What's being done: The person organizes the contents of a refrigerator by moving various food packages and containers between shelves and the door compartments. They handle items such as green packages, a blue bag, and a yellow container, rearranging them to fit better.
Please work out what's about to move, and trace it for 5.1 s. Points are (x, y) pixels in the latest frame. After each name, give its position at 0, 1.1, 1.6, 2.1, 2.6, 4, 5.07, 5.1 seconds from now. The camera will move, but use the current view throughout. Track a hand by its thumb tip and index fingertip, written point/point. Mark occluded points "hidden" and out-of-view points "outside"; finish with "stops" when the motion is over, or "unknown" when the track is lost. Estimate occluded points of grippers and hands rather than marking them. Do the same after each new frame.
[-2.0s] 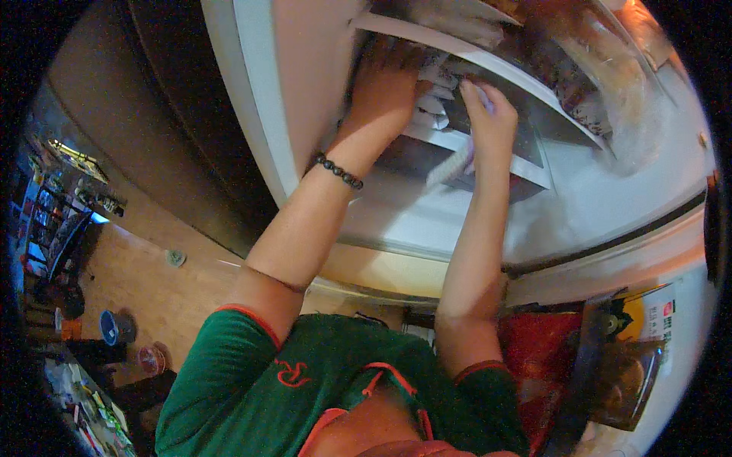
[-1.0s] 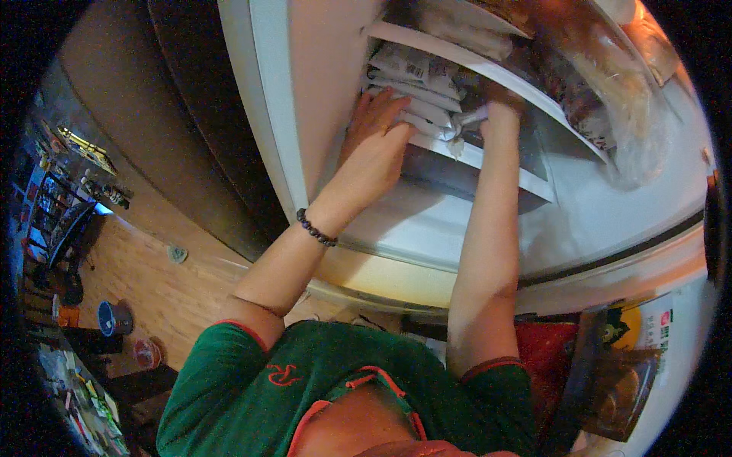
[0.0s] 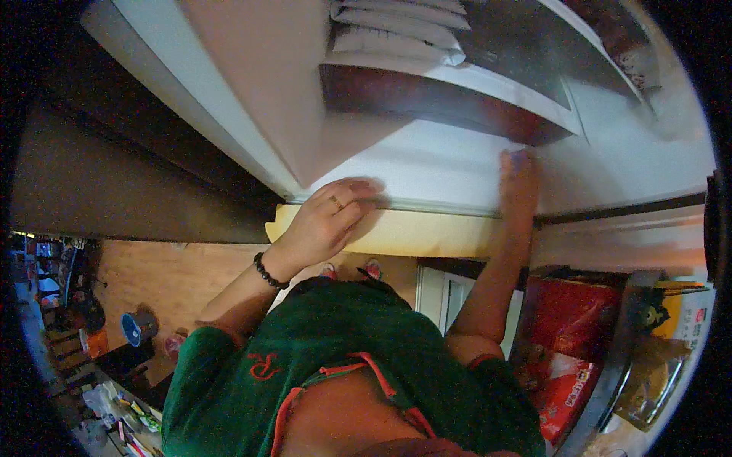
purple and white cleaning cloth: (517, 161) (477, 223) (473, 232) (470, 242) (503, 186) (410, 160) (472, 72) (498, 82)
left hand: (360, 218)/(366, 208) (308, 241)/(316, 233) (278, 220)/(284, 215) (234, 210)/(240, 203) (281, 204)/(290, 198) (334, 221)/(343, 214) (401, 143)/(405, 129) (400, 146)/(404, 131)
right hand: (507, 156)/(518, 150) (475, 240)/(478, 223) (255, 255)/(251, 250) (485, 218)/(491, 212) (520, 171)/(528, 175) (412, 174)/(414, 138) (487, 91)/(485, 68) (500, 95)/(498, 73)

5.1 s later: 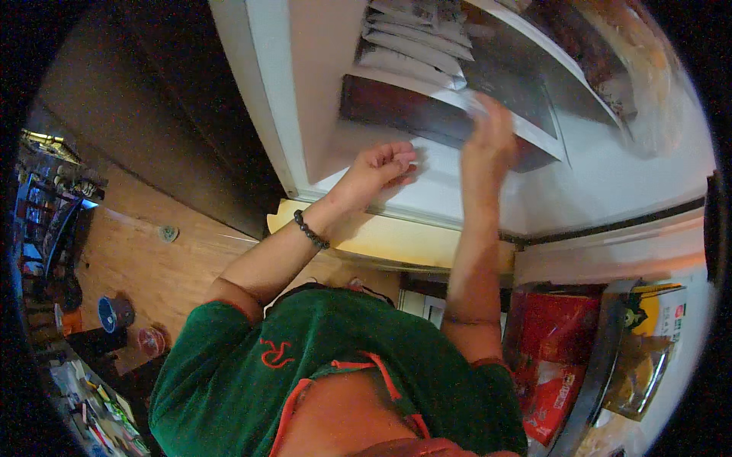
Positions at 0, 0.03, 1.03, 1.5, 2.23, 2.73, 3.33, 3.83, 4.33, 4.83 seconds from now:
purple and white cleaning cloth: (475, 105) (496, 116) (430, 131) (437, 144) (540, 166) hidden hidden (433, 118) (334, 125) (341, 139)
left hand: (406, 160)/(410, 150) (405, 163)/(409, 152) (348, 182)/(357, 177) (346, 175)/(358, 171) (361, 186)/(372, 187) (358, 210)/(366, 213) (352, 214)/(360, 217) (348, 210)/(356, 214) (339, 236)/(346, 237) (333, 245)/(342, 243)
right hand: (486, 123)/(486, 103) (497, 127)/(497, 108) (433, 142)/(433, 131) (444, 157)/(443, 147) (535, 165)/(545, 166) (379, 111)/(382, 104) (375, 126)/(368, 121) (432, 129)/(430, 120) (330, 131)/(346, 95) (339, 142)/(345, 125)

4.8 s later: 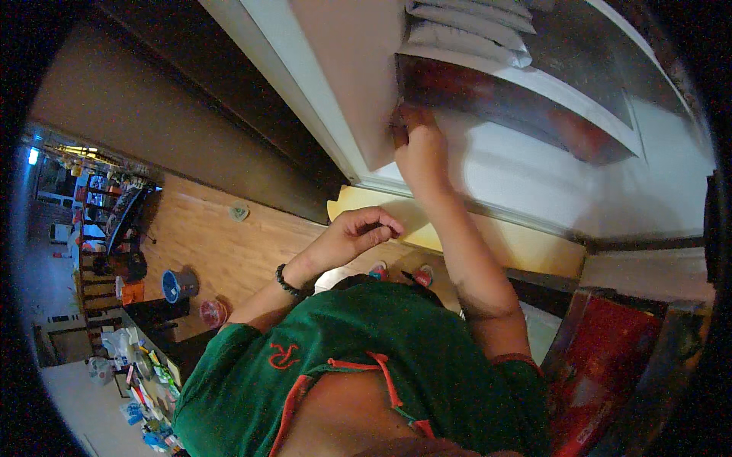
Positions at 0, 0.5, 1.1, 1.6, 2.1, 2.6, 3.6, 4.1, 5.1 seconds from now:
purple and white cleaning cloth: (397, 122) (351, 120) (385, 154) (446, 218) (546, 177) (565, 229) hidden hidden hidden
left hand: (389, 233)/(399, 231) (389, 230)/(398, 227) (375, 251)/(382, 249) (419, 231)/(438, 211) (539, 173)/(549, 161) (558, 224)/(571, 219) unknown
right hand: (396, 126)/(401, 107) (338, 140)/(324, 124) (386, 171)/(360, 158) (443, 218)/(462, 197) (515, 278)/(522, 268) (532, 336)/(537, 329) (536, 328)/(538, 323) (537, 319)/(540, 314) (543, 295)/(545, 291)

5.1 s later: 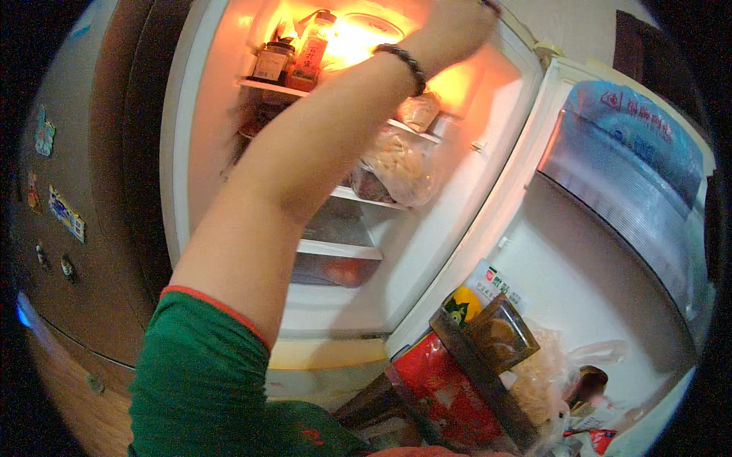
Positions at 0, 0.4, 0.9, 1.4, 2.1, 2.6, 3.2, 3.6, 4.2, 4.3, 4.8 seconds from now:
purple and white cleaning cloth: (492, 7) (542, 68) (543, 75) (452, 190) (515, 120) (551, 76) (537, 76) (543, 108) (469, 236) (508, 163) (421, 233)
left hand: (478, 14)/(483, 7) (532, 75)/(530, 69) (534, 93)/(530, 91) (463, 205)/(458, 190) (579, 70)/(572, 63) (550, 79)/(546, 76) (533, 66)/(530, 69) (545, 118)/(543, 108) (468, 233)/(471, 232) (503, 170)/(505, 163) (405, 302)/(407, 300)
right hand: (398, 391)/(398, 389) (402, 395)/(402, 392) (405, 397)/(406, 394) (408, 406)/(410, 403) (409, 411)/(411, 408) (414, 416)/(417, 413) (419, 423)/(423, 420) (410, 426)/(414, 423) (415, 420)/(413, 420) (416, 419)/(414, 418) (404, 426)/(409, 421)

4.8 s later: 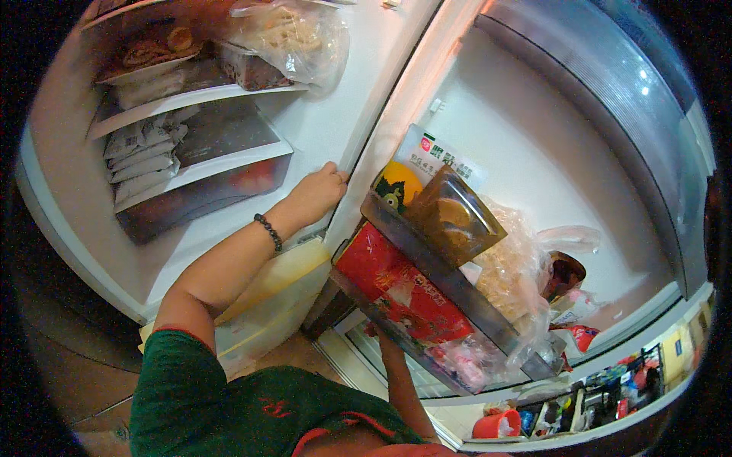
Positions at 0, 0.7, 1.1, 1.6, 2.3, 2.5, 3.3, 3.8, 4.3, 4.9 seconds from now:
purple and white cleaning cloth: (336, 111) (242, 228) (291, 220) (281, 245) (165, 386) (182, 433) outside hidden hidden hidden
left hand: (335, 193)/(337, 190) (243, 218)/(241, 210) (293, 218)/(290, 212) (285, 267)/(284, 264) (164, 388)/(160, 382) (178, 433)/(175, 426) outside unknown
right hand: (373, 323)/(376, 317) (351, 325)/(346, 323) (373, 315)/(364, 312) (379, 317)/(374, 311) (280, 349)/(274, 341) (275, 306)/(277, 287) outside unknown

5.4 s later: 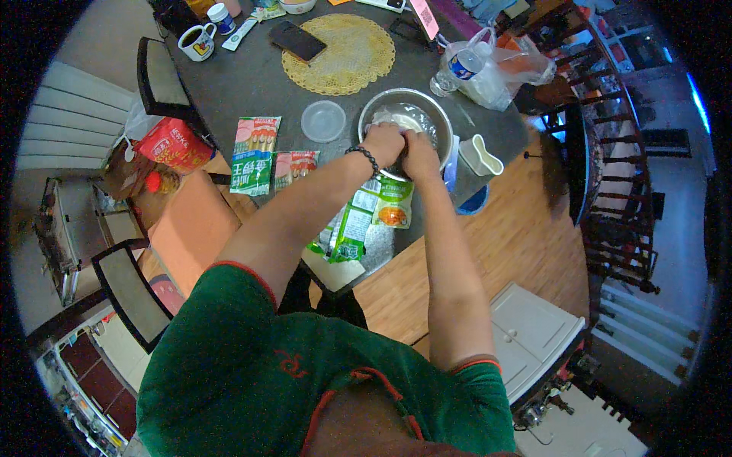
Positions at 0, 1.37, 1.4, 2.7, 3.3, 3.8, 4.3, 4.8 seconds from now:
purple and white cleaning cloth: (403, 126) (420, 126) (423, 123) (408, 135) (410, 134) (471, 122) (420, 224) (385, 238)
left hand: (392, 146)/(396, 139) (412, 120)/(414, 116) (418, 116)/(419, 112) (415, 118)/(423, 131) (414, 125)/(414, 127) (442, 67)/(462, 95) (338, 209)/(333, 181) (349, 223)/(346, 217)
right hand: (407, 147)/(407, 138) (418, 136)/(424, 128) (419, 132)/(427, 124) (408, 124)/(403, 127) (399, 136)/(400, 145) (471, 118)/(455, 116) (403, 223)/(407, 211) (374, 223)/(371, 214)

